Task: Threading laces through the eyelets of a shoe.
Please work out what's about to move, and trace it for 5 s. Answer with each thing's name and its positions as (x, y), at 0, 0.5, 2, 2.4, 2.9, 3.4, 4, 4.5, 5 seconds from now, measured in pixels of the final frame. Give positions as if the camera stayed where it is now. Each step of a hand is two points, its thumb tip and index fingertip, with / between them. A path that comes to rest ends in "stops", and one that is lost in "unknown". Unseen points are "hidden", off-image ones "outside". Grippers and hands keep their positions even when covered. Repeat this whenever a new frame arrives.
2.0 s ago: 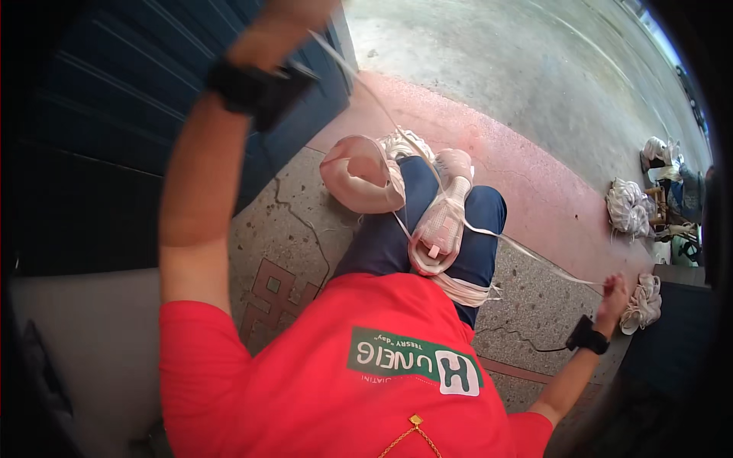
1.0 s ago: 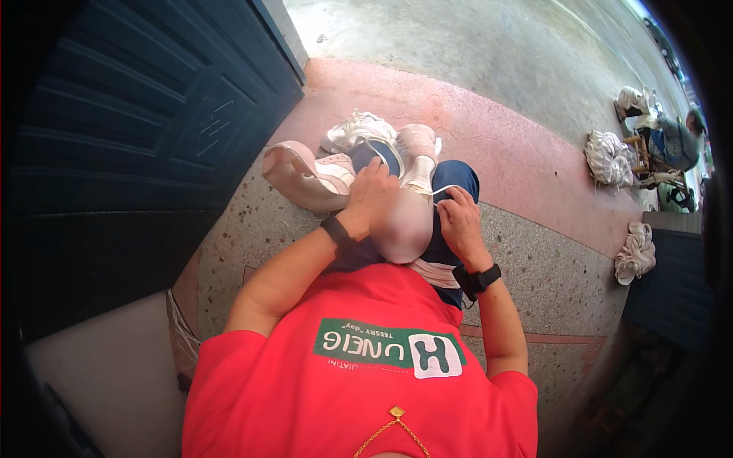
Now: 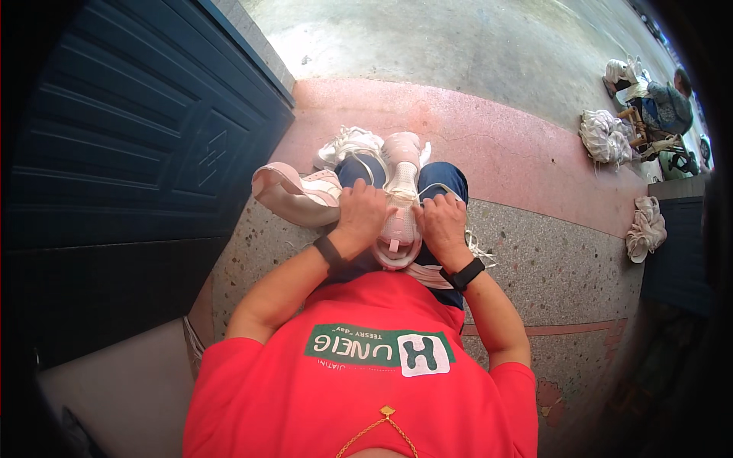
pink and white shoe upper: (400, 202) (403, 200) (406, 214) (406, 217) (403, 195) (402, 240) (402, 240) (402, 240) (404, 207)
white flat shoelace: (401, 197) (401, 195) (425, 209) (415, 203) (401, 191) (401, 199) (445, 229) (403, 207) (406, 202)
left hand: (389, 205)/(380, 203) (382, 204)/(380, 202) (408, 197)/(401, 189) (407, 200)/(398, 195) (393, 175)/(382, 187) (367, 150)/(368, 171) (455, 224)/(461, 216) (206, 58)/(210, 66) (398, 220)/(390, 216)

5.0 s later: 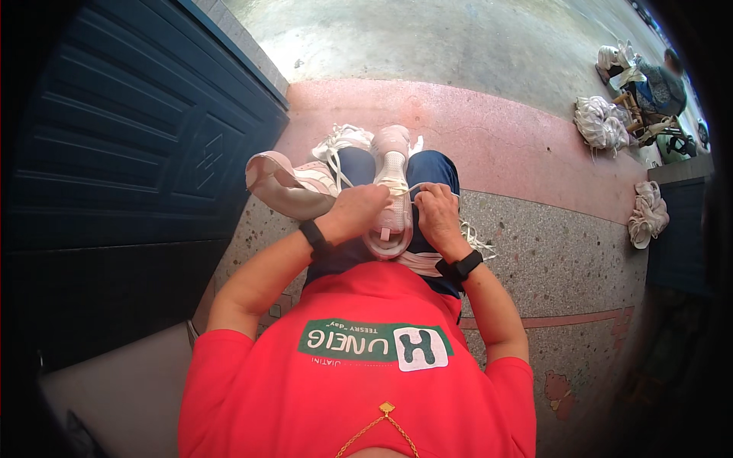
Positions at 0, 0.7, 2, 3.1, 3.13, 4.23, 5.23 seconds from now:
left hand: (388, 207)/(379, 204) (360, 200)/(357, 201) (371, 200)/(363, 199) (404, 172)/(399, 167) (406, 171)/(402, 166) (363, 191)/(362, 193) (389, 191)/(390, 191)
right hand: (420, 204)/(419, 202) (409, 206)/(418, 206) (411, 207)/(414, 202) (407, 207)/(408, 207) (407, 206)/(407, 206) (379, 207)/(383, 204) (650, 265)/(642, 268)

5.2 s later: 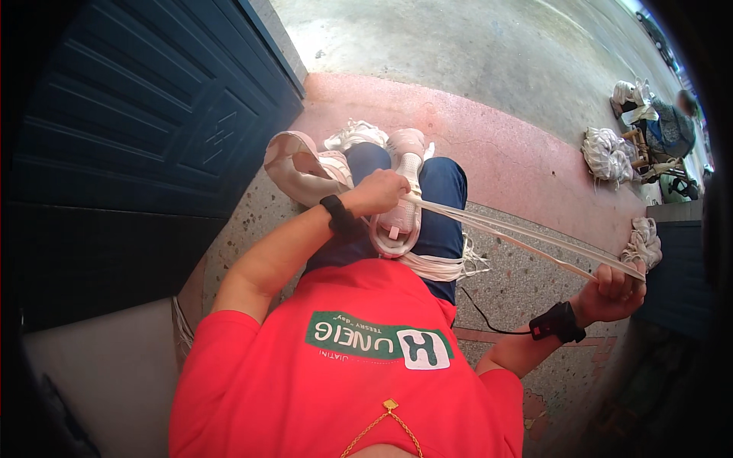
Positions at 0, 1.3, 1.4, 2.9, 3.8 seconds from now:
white flat shoelace: (413, 198) (403, 187) stops
left hand: (403, 191)/(402, 191) (395, 195)/(387, 199) (395, 195)/(388, 200) (399, 185)/(393, 191) (387, 197)/(384, 206)
right hand: (644, 291)/(636, 293) (415, 208)/(419, 212) (415, 208)/(418, 211) (411, 205)/(412, 193) (440, 187)/(433, 190)

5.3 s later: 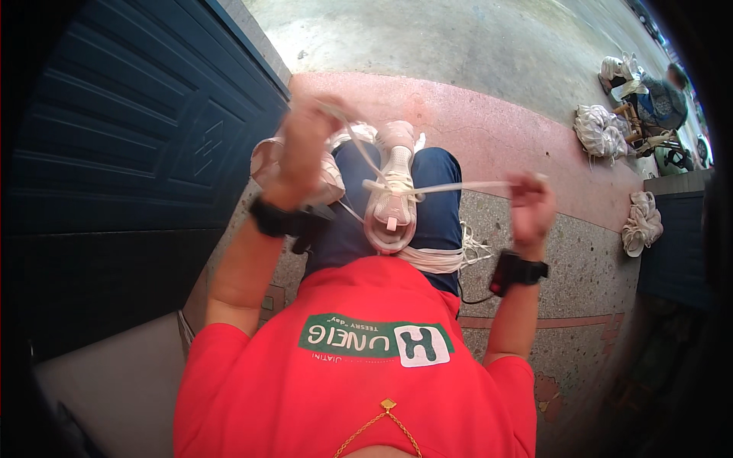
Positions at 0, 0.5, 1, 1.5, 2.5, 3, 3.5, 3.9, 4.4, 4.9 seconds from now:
white flat shoelace: (396, 183) (402, 186) (397, 181) (420, 187) (397, 185) stops
left hand: (328, 107)/(342, 102) (358, 138)/(370, 131) (389, 179)/(384, 176) (409, 187)/(406, 185) (313, 101)/(327, 79) (362, 194)/(364, 194) (369, 195)/(367, 198) (376, 202)/(372, 200) (365, 199)/(367, 192) (366, 198)/(369, 193)
right hand: (550, 184)/(545, 189) (489, 204)/(486, 194) (410, 196)/(407, 171) (422, 192)/(426, 170) (429, 198)/(427, 196) (426, 222)/(425, 218) (424, 205)/(424, 205) (419, 211)/(418, 208) (417, 208)/(419, 201) (410, 212)/(407, 205)

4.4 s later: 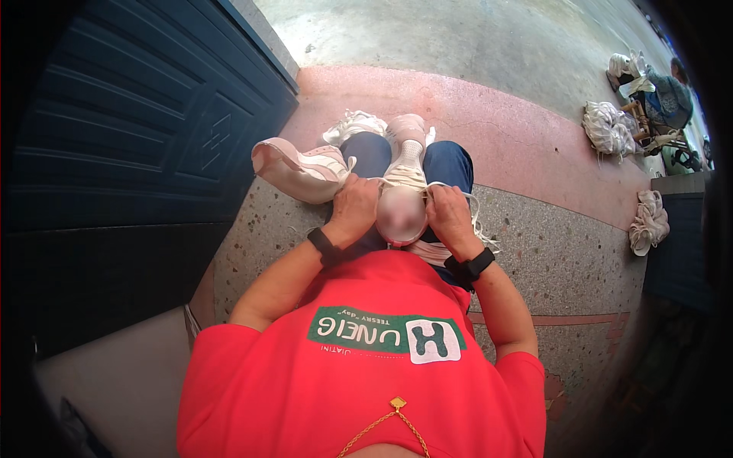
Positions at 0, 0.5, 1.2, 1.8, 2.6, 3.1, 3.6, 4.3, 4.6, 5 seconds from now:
left hand: (375, 193)/(377, 185) (375, 191)/(378, 186) (374, 191)/(376, 189) (385, 177)/(382, 178) (406, 175)/(405, 170) (420, 150)/(425, 163) (370, 142)/(381, 135) (369, 193)/(368, 197) (368, 197)/(365, 198) (378, 202)/(375, 202)
right hand: (427, 201)/(429, 194) (420, 206)/(417, 198) (386, 197)/(390, 194) (406, 220)/(406, 223) (576, 181)/(559, 183) (552, 119)/(536, 119) (591, 164)/(586, 173) (440, 207)/(441, 208) (430, 207)/(430, 206) (431, 207)/(436, 206)

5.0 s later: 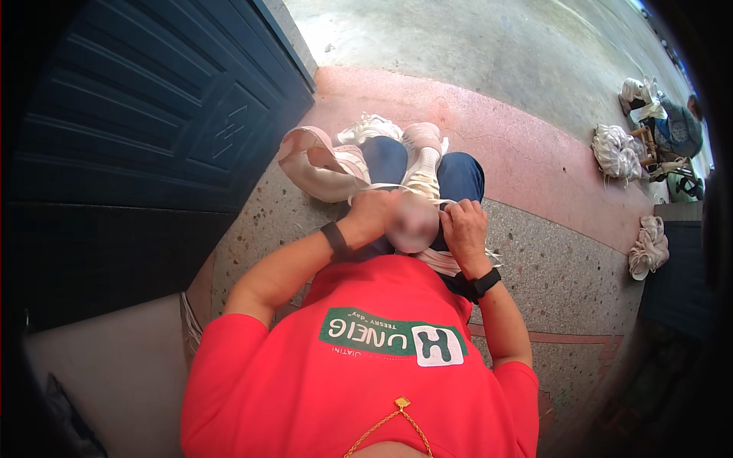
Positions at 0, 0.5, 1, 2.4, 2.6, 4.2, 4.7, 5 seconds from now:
pink and white shoe upper: (419, 188) (420, 188) (418, 187) (412, 138) (412, 138) (412, 138) (412, 138) (418, 136)
white flat shoelace: (420, 184) (421, 184) (420, 186) (423, 202) hidden hidden hidden hidden
pink and white shoe upper: (322, 165) (322, 165) (322, 165) (320, 172) (336, 185) (384, 193) (402, 212) (416, 212)
white tying cord: hidden hidden hidden (324, 159) (347, 167) (328, 208) (395, 224) hidden
left hand: (392, 206)/(389, 206) (392, 208)/(390, 205) (400, 215)/(398, 209) (302, 140)/(320, 140) (334, 159)/(340, 156) (303, 222)/(307, 207) (380, 240)/(386, 226) (372, 245)/(384, 231)
right hand: (443, 215)/(448, 215) (437, 220)/(444, 221) (435, 220)/(436, 217) (364, 180)/(359, 195) (380, 221)/(377, 230) (447, 203)/(426, 192) (451, 228)/(433, 228) (430, 220)/(402, 223)

